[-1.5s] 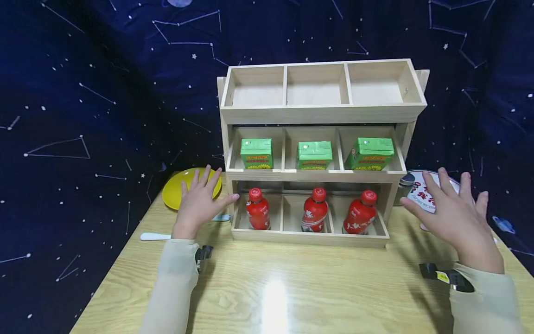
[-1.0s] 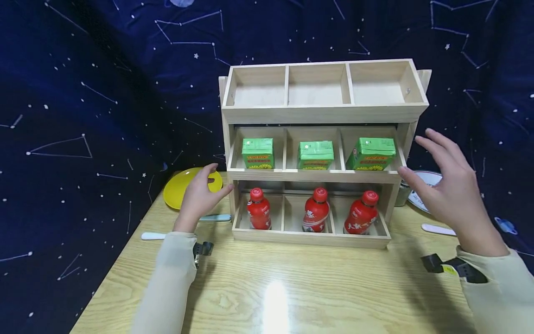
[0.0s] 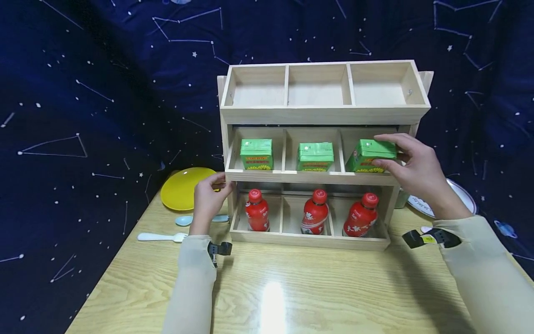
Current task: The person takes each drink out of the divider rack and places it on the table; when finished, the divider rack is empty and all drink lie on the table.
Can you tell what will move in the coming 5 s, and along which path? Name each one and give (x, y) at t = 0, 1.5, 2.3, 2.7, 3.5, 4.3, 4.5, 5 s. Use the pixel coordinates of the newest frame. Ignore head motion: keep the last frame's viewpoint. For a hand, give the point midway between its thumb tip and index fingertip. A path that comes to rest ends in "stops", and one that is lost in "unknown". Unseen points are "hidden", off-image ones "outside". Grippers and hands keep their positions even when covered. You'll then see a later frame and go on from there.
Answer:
green drink carton: (372, 156) (445, 194) (412, 215) (408, 211) (407, 206) stops
right hand: (379, 150) (461, 180) (425, 201) (420, 197) (427, 195) (379, 174) (356, 166) (323, 153)

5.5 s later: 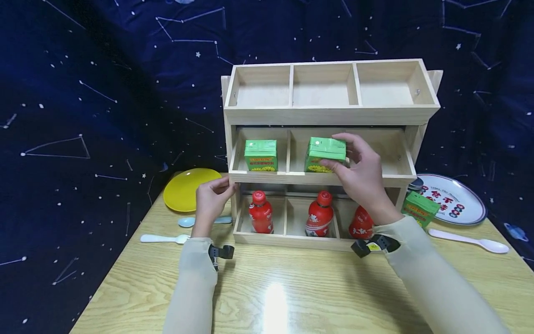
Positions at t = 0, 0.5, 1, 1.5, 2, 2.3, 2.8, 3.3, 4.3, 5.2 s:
green drink carton: (325, 155) (349, 152) (387, 180) (437, 208) (437, 232) (427, 236) (424, 236) (438, 237) stops
right hand: (333, 150) (360, 146) (403, 171) (451, 200) (449, 220) (439, 224) (435, 226) (443, 215) (334, 183) (273, 152)

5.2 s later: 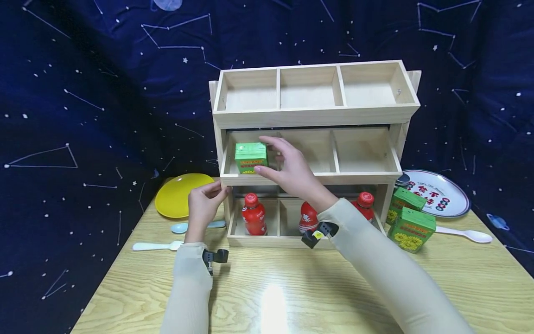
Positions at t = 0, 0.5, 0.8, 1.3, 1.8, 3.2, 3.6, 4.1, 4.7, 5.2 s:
green drink carton: (251, 158) (251, 159) (255, 152) (287, 175) (344, 196) (469, 239) (454, 237) (451, 236) (456, 231) (456, 231)
right hand: (263, 154) (259, 154) (264, 148) (296, 167) (356, 189) (490, 231) (469, 232) (465, 234) (465, 221) (401, 212)

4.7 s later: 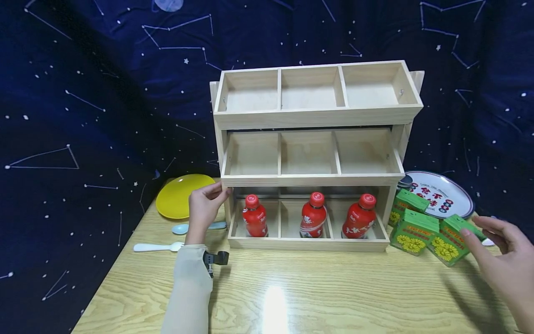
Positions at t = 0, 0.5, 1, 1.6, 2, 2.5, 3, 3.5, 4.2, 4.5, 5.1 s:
red drink bottle: (359, 217) (359, 217) (359, 217) (361, 218) (382, 226) (416, 247) (436, 257) stops
right hand: (469, 223) (404, 213) (368, 202) (373, 203) (396, 205) (431, 223) (451, 230) (444, 231) (412, 226) (365, 223) (321, 202)

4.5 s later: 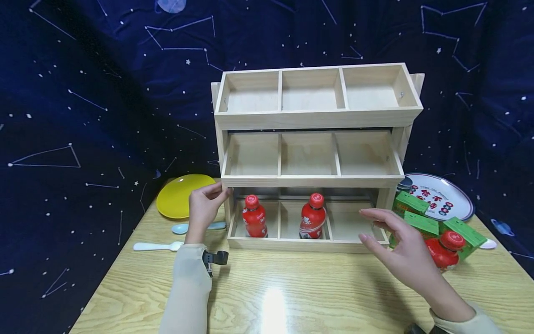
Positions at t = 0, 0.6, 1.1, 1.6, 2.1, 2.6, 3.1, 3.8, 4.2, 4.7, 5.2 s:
red drink bottle: (313, 217) (313, 217) (312, 218) (316, 212) (335, 218) (361, 238) (387, 252) stops
right hand: (365, 225) (320, 203) (316, 201) (323, 195) (344, 200) (372, 217) (397, 231) (403, 231) (396, 226) (337, 225) (285, 212)

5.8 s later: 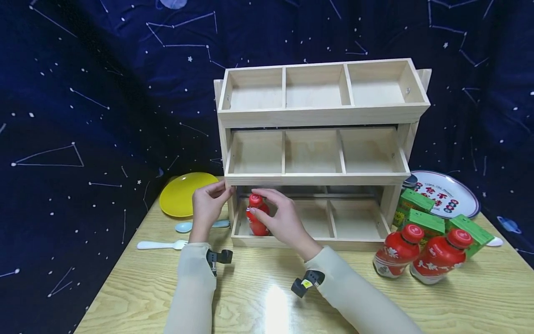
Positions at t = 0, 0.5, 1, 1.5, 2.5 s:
red drink bottle: (258, 215) (258, 216) (263, 211) (291, 228) (341, 257)
right hand: (257, 202) (255, 202) (263, 197) (292, 212) (346, 239)

